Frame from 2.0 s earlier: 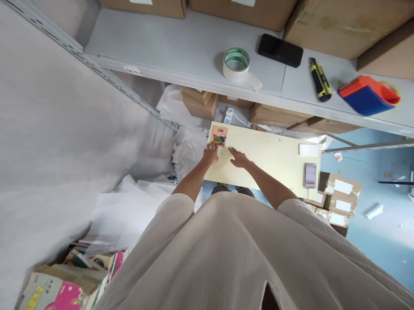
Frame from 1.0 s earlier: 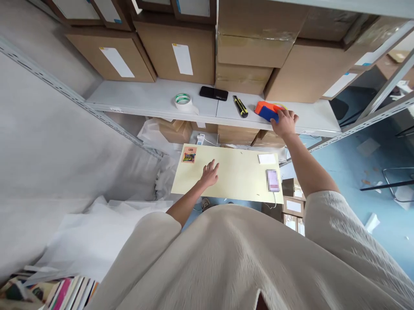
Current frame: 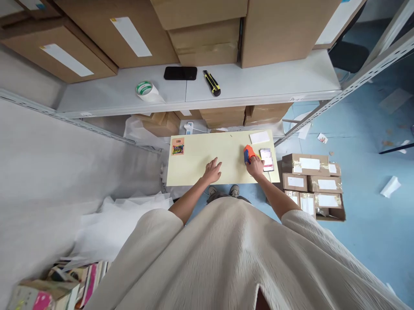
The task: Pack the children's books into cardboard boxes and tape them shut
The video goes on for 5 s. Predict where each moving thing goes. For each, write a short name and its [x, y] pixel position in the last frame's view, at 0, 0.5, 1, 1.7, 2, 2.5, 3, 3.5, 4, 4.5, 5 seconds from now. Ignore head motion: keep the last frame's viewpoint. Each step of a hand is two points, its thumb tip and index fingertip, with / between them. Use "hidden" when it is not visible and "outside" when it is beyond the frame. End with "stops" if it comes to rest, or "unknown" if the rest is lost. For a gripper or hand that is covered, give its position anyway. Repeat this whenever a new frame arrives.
white foam wrapping sheet: hidden hidden hidden hidden hidden [147, 226] [145, 228] [154, 226] [185, 183] [206, 167] [212, 163]
left hand: [219, 173]/[221, 163] [219, 175]/[220, 165] [212, 180]/[211, 170] [176, 223]/[172, 213] [164, 242]/[160, 233] [159, 253]/[156, 243] [157, 253]/[155, 242] [163, 233]/[161, 222] [188, 197]/[188, 188] [206, 187]/[205, 177] [206, 183]/[206, 173]
right hand: [248, 161]/[247, 159] [247, 165]/[247, 161] [229, 160]/[230, 157] [184, 198]/[184, 197] [172, 218]/[170, 216] [160, 223]/[158, 214] [155, 224]/[152, 220] [169, 204]/[167, 203] [203, 175]/[201, 173] [223, 161]/[220, 161] [222, 154]/[219, 151]

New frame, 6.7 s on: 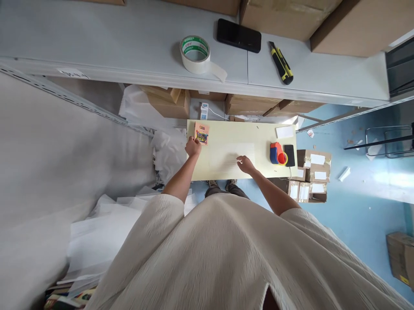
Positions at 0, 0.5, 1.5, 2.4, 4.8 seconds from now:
small pink children's book: [202, 133] [230, 152] [232, 153] [234, 151] [211, 145]
white foam wrapping sheet: [232, 156] [242, 156] [245, 154] [234, 154] [211, 145]
left hand: [196, 140]/[196, 140] [227, 159]/[225, 157] [229, 169]/[228, 157] [226, 171]/[230, 156] [209, 158]/[207, 150]
right hand: [238, 162]/[235, 159] [250, 164]/[247, 161] [248, 161]/[249, 156] [230, 165]/[228, 160] [217, 152]/[219, 149]

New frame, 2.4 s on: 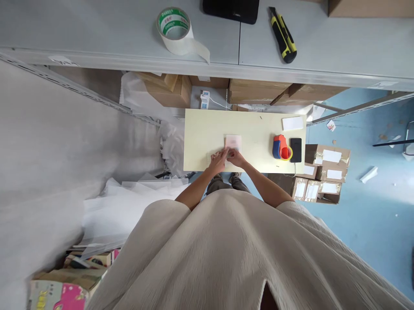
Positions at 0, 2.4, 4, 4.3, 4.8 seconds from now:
small pink children's book: [233, 144] [208, 136] [201, 128] stops
white foam wrapping sheet: [232, 146] [207, 137] [201, 131] stops
left hand: [223, 164]/[229, 149] [206, 149]/[205, 141] [246, 162]/[249, 152] [255, 166]/[256, 157] [257, 168]/[257, 159]
right hand: [228, 158]/[227, 153] [215, 144]/[217, 141] unknown

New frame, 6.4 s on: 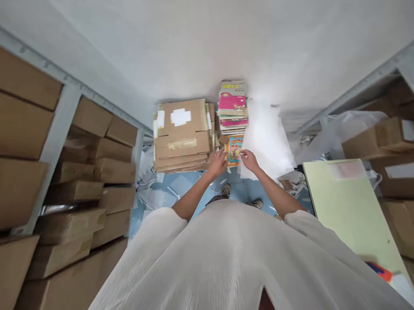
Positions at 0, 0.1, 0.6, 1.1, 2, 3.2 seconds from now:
cardboard box with white labels: [182, 127] [182, 127] [179, 128] [176, 128] [197, 82] [368, 194]
left hand: [224, 161]/[228, 153] [213, 161]/[216, 152] [194, 165]/[192, 154] [190, 163]/[188, 151] [207, 142]/[198, 123] [319, 199]/[337, 198]
right hand: [241, 155]/[239, 153] [230, 153]/[228, 152] [207, 148]/[209, 146] [199, 141]/[201, 139] [237, 115]/[239, 108] [374, 225]/[369, 221]

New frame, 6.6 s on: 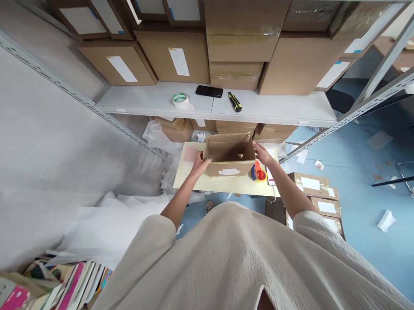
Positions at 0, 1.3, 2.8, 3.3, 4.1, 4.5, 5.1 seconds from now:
orange and blue tape dispenser: [258, 172] [258, 172] [258, 172] [258, 172] [256, 169] [256, 170] [259, 158]
cardboard box with white labels: [230, 156] [226, 159] [221, 158] [224, 166] stops
left hand: [210, 159]/[206, 152] [213, 155]/[211, 148] [206, 151]/[203, 145] [212, 160]/[211, 154] [221, 167]/[221, 157] stops

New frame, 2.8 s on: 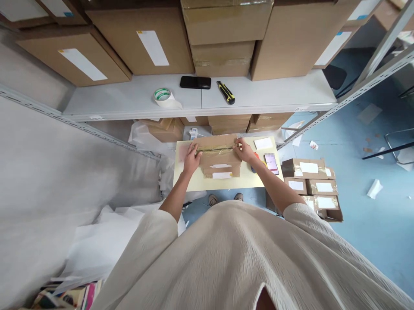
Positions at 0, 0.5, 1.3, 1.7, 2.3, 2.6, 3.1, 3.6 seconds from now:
orange and blue tape dispenser: [255, 161] [255, 161] [256, 161] [256, 161] [259, 151] [235, 144] [234, 151] [237, 149]
cardboard box with white labels: [219, 156] [223, 164] stops
left hand: [201, 150]/[198, 143] [210, 159]/[207, 152] [220, 165]/[218, 154] [219, 164]/[217, 153] [221, 164]/[219, 153] stops
right hand: [233, 147]/[234, 144] [239, 154]/[241, 153] [256, 162]/[255, 162] [251, 170]/[252, 167] [262, 155]/[261, 154] [245, 145]/[243, 146] [235, 155]/[240, 147] [237, 157]/[243, 148]

